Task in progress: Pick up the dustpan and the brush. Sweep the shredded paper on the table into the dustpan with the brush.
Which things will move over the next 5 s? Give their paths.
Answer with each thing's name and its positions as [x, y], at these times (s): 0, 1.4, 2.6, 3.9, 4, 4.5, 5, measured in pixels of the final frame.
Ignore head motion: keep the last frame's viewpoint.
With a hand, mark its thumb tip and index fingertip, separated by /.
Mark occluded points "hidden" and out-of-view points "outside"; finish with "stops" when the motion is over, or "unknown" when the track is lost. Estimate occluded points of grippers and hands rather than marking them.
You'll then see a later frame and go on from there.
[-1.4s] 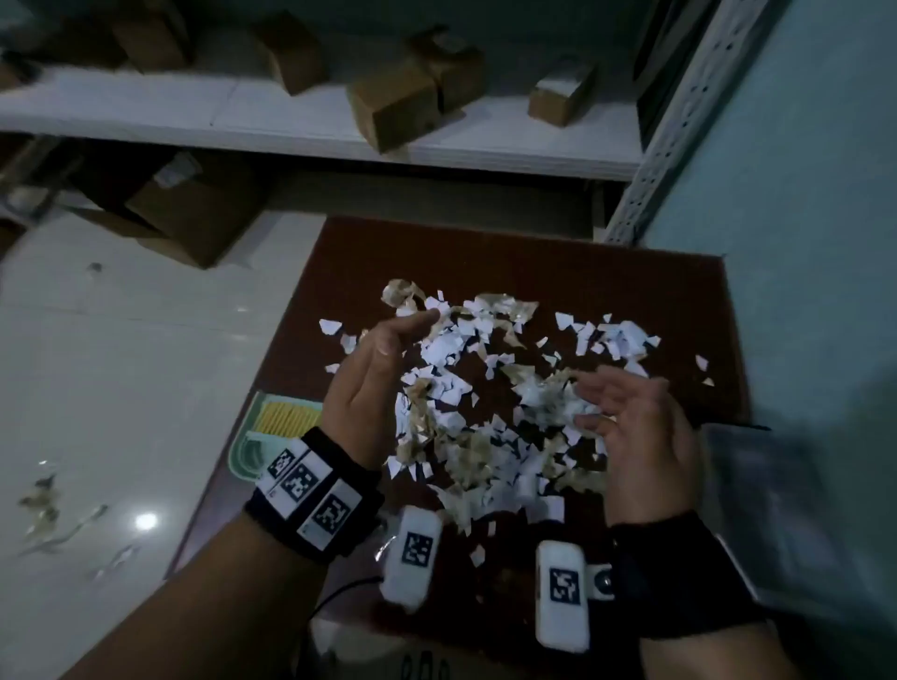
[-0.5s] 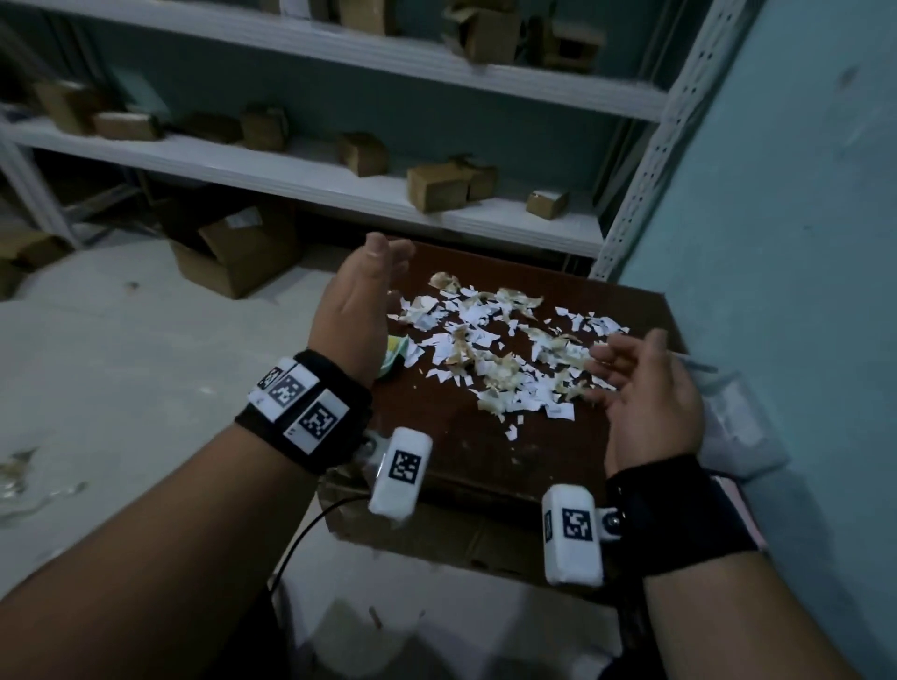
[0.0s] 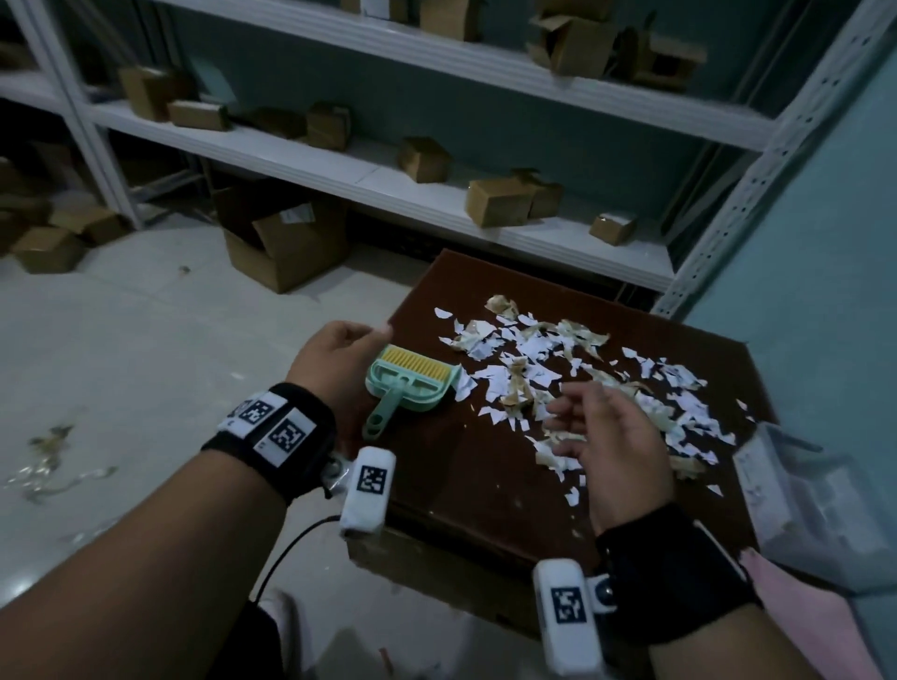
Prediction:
mint green dustpan: [409, 387] [428, 382] [420, 390] [398, 401] [398, 400] [413, 402] [442, 410]
green brush with yellow bristles: [409, 373] [440, 367] [539, 392] [487, 387] [487, 383] [538, 411] [640, 436]
shredded paper scraps: [561, 372] [561, 372] [561, 372] [594, 379] [596, 383] [581, 371] [570, 391]
left hand: [388, 323]/[381, 335] [391, 387]/[388, 368] [346, 376]/[363, 358] [333, 368]/[346, 351] [339, 378]/[348, 356] [347, 384]/[364, 363] [378, 390]/[391, 371]
right hand: [590, 389]/[563, 396] [444, 376]/[439, 358] [571, 355]/[569, 352] [526, 374]/[523, 370] [519, 374]/[517, 369] [573, 384]/[570, 390] [662, 380]/[666, 401]

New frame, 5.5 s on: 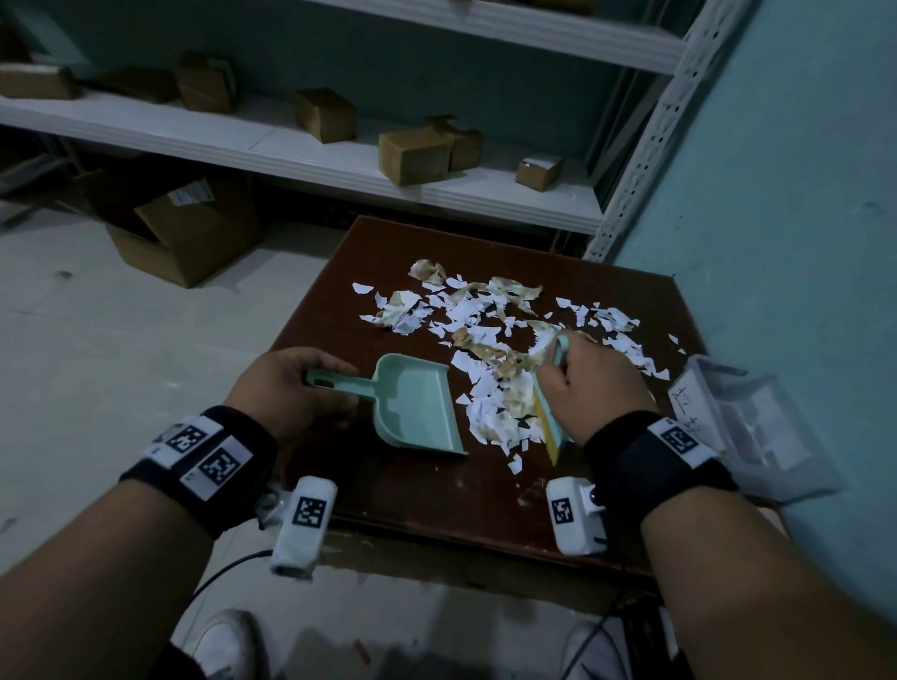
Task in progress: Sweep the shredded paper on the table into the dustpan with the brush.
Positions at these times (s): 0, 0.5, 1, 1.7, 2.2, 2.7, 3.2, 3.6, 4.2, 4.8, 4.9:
mint green dustpan: [413, 402] [436, 412] [417, 408] [428, 417] [413, 407] [413, 400] [409, 401] [407, 405] [418, 399] [476, 391] [503, 393]
green brush with yellow bristles: [551, 404] [497, 411] [573, 384] [485, 407] [563, 367] [504, 368] [492, 364] [508, 377] [484, 374] [599, 353] [638, 362]
shredded paper scraps: [495, 351] [483, 348] [477, 351] [480, 347] [480, 349] [470, 349] [455, 350] [449, 350] [440, 372] [491, 392] [523, 396]
left hand: [352, 407]/[353, 380] [380, 419]/[382, 397] [358, 410]/[360, 386] [362, 428]/[369, 404] [350, 413]/[354, 392] [351, 410]/[353, 391] [348, 411]/[350, 391] [342, 417]/[349, 395] [356, 409]/[357, 390] [405, 407]/[408, 385] [434, 409]/[437, 386]
right hand: [548, 356]/[550, 370] [507, 360]/[504, 376] [579, 326]/[580, 345] [492, 353]/[491, 373] [570, 319]/[567, 330] [505, 344]/[503, 357] [496, 322]/[494, 340] [507, 326]/[508, 345] [507, 319]/[500, 332] [660, 306]/[643, 312] [711, 317]/[693, 321]

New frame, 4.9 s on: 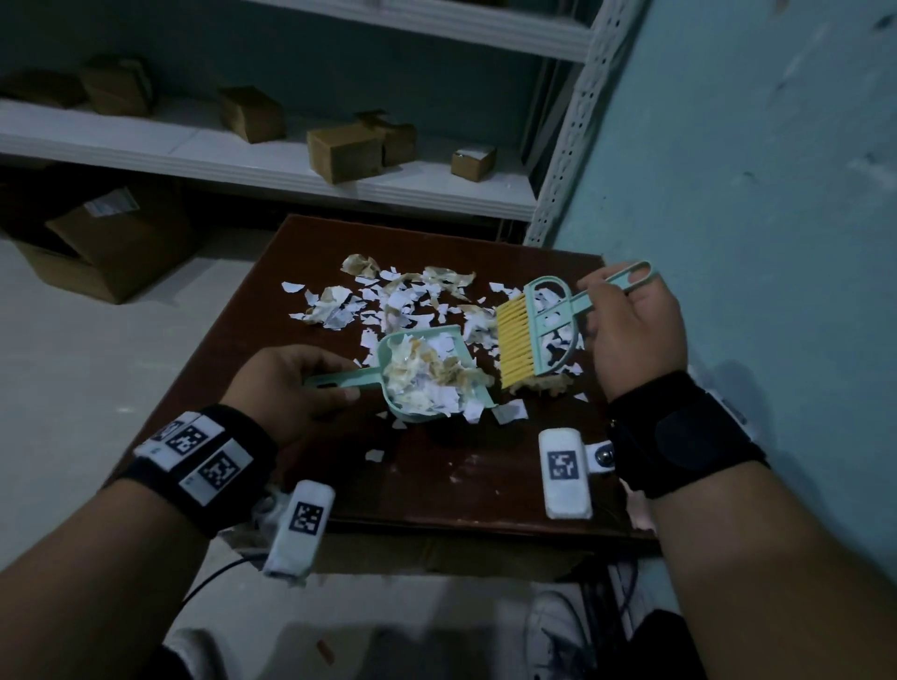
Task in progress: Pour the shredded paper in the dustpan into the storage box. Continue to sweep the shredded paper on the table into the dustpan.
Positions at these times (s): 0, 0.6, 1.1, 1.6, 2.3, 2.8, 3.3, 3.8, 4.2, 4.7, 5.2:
mint green dustpan: [423, 374] [600, 344] [631, 356] [642, 348] [633, 329] [510, 313] [403, 331] [334, 303] [310, 284] [296, 288] [325, 323]
green brush with yellow bristles: [540, 331] [723, 305] [672, 328] [707, 337] [715, 326] [635, 348] [520, 356] [366, 429] [428, 364] [384, 346] [487, 321]
shredded paper scraps: [432, 373] [630, 345] [607, 354] [607, 354] [607, 354] [607, 354] [607, 354] [607, 354] [607, 354] [409, 289] [416, 302]
left hand: [356, 397]/[357, 374] [541, 347]/[541, 326] [588, 344]/[592, 335] [608, 329]/[610, 311] [593, 310]/[594, 295] [447, 317]/[452, 295] [341, 346]/[337, 325] [271, 330]/[265, 315] [251, 313]/[241, 300] [239, 316]/[229, 303] [259, 339]/[257, 323]
right hand: [598, 282]/[582, 288] [811, 267]/[793, 274] [747, 293]/[730, 310] [773, 294]/[757, 314] [775, 290]/[751, 303] [700, 303]/[675, 325] [569, 303]/[563, 325] [395, 374]/[393, 382] [460, 311]/[458, 330] [425, 317]/[421, 324] [526, 281]/[522, 297]

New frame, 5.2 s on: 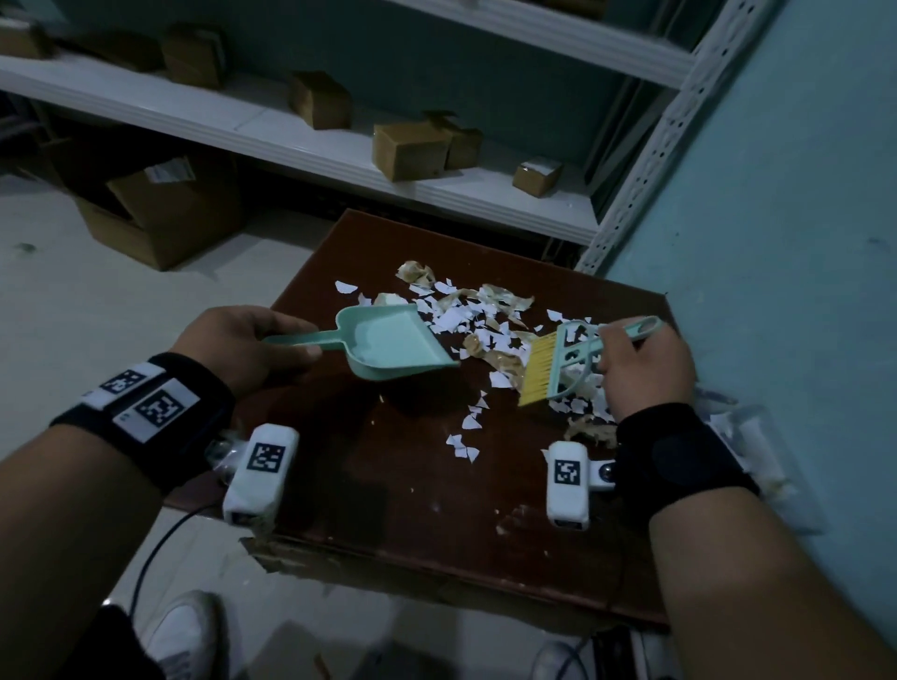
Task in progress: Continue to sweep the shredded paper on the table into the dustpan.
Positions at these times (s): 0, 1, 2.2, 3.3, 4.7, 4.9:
mint green dustpan: [388, 341] [420, 426] [398, 412] [399, 404] [385, 389] [384, 395]
green brush with yellow bristles: [559, 362] [509, 416] [465, 391] [447, 370] [433, 368] [486, 352]
shredded paper scraps: [484, 329] [482, 340] [448, 318] [435, 316] stops
left hand: [318, 349]/[318, 331] [348, 424]/[360, 403] [330, 417]/[338, 396] [335, 413]/[343, 392] [325, 403]/[329, 388] [317, 406]/[324, 389]
right hand: [612, 327]/[604, 343] [522, 359]/[519, 375] [483, 328]/[477, 345] [473, 324]/[472, 344] [452, 331]/[446, 348] [499, 309]/[495, 326]

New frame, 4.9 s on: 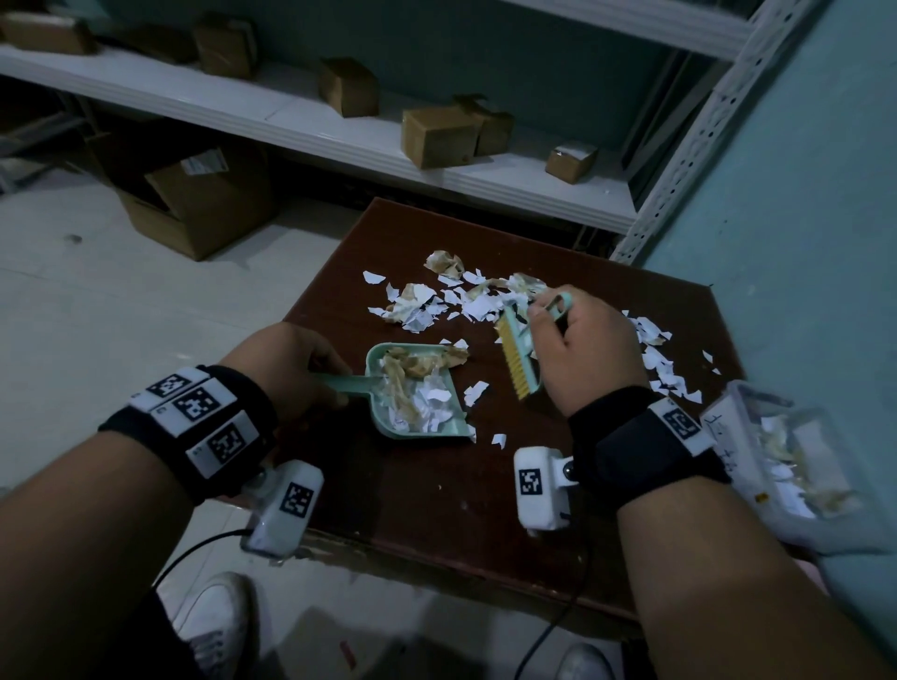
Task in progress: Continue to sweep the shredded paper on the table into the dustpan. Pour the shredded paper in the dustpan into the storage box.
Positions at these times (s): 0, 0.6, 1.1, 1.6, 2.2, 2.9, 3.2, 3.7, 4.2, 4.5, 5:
mint green dustpan: [412, 388] [425, 390] [505, 387] [689, 423] [777, 433] [785, 415] [797, 431] [820, 428] [803, 423] [804, 417] [706, 373]
green brush with yellow bristles: [520, 346] [485, 377] [651, 378] [876, 423] [875, 408] outside [871, 414] [860, 421] [868, 421] [892, 453] [868, 417]
shredded paper scraps: [462, 306] [475, 304] [760, 422] stops
left hand: [345, 398]/[352, 381] [361, 395]/[367, 376] [431, 396]/[437, 374] [601, 412]/[603, 386] [739, 404]/[744, 391] [742, 387]/[755, 370] [756, 393]/[777, 381] [787, 393]/[800, 377] [759, 388]/[774, 369] [755, 380]/[762, 358] [644, 356]/[648, 326]
right hand: [535, 300]/[530, 319] [506, 321]/[502, 343] [719, 316]/[699, 330] outside outside outside outside outside outside outside outside

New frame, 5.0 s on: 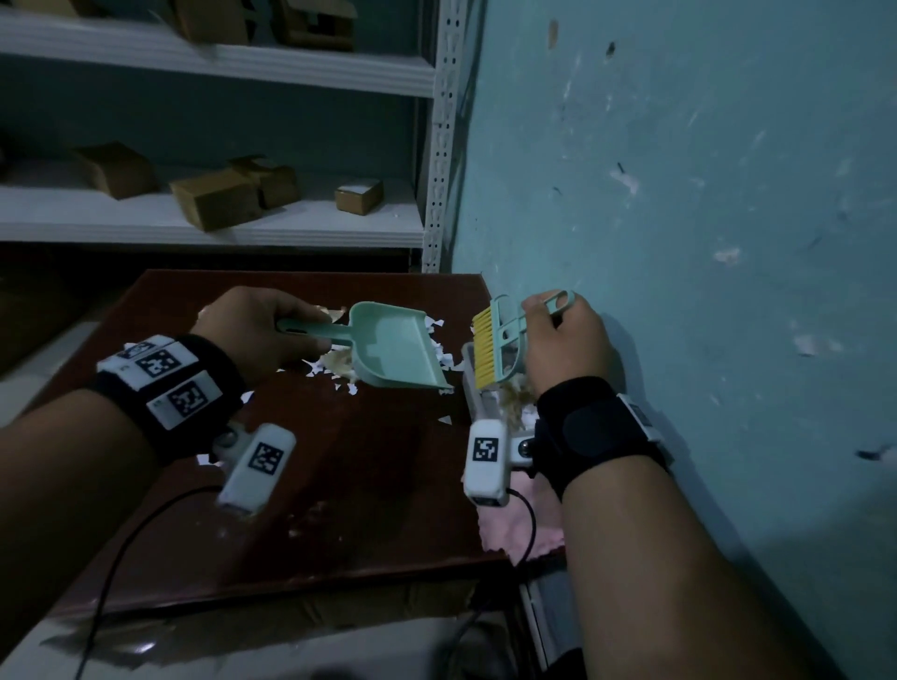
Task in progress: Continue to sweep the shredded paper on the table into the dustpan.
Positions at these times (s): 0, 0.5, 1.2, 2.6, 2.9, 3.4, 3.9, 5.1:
mint green dustpan: [391, 345] [291, 385] [282, 374] [276, 363] [265, 362] [215, 342] [203, 367] [161, 424]
green brush with yellow bristles: [498, 342] [414, 349] [390, 313] [408, 302] [402, 300] [339, 346] [430, 360] [369, 386]
shredded paper scraps: [334, 362] [334, 362] [334, 362] [334, 362] [251, 326] [293, 379] [282, 400] [250, 386]
left hand: [330, 346]/[332, 321] [219, 407]/[217, 380] [218, 391]/[219, 367] [217, 376]/[219, 358] [208, 372]/[210, 356] [161, 357]/[155, 340] [135, 383]/[136, 361] [90, 431]/[93, 404]
right hand: [541, 293]/[532, 311] [443, 299]/[441, 316] [421, 282]/[411, 295] [404, 268]/[422, 285] [398, 284]/[421, 291] [335, 324]/[363, 330] [424, 310]/[445, 328] [373, 332]/[386, 353]

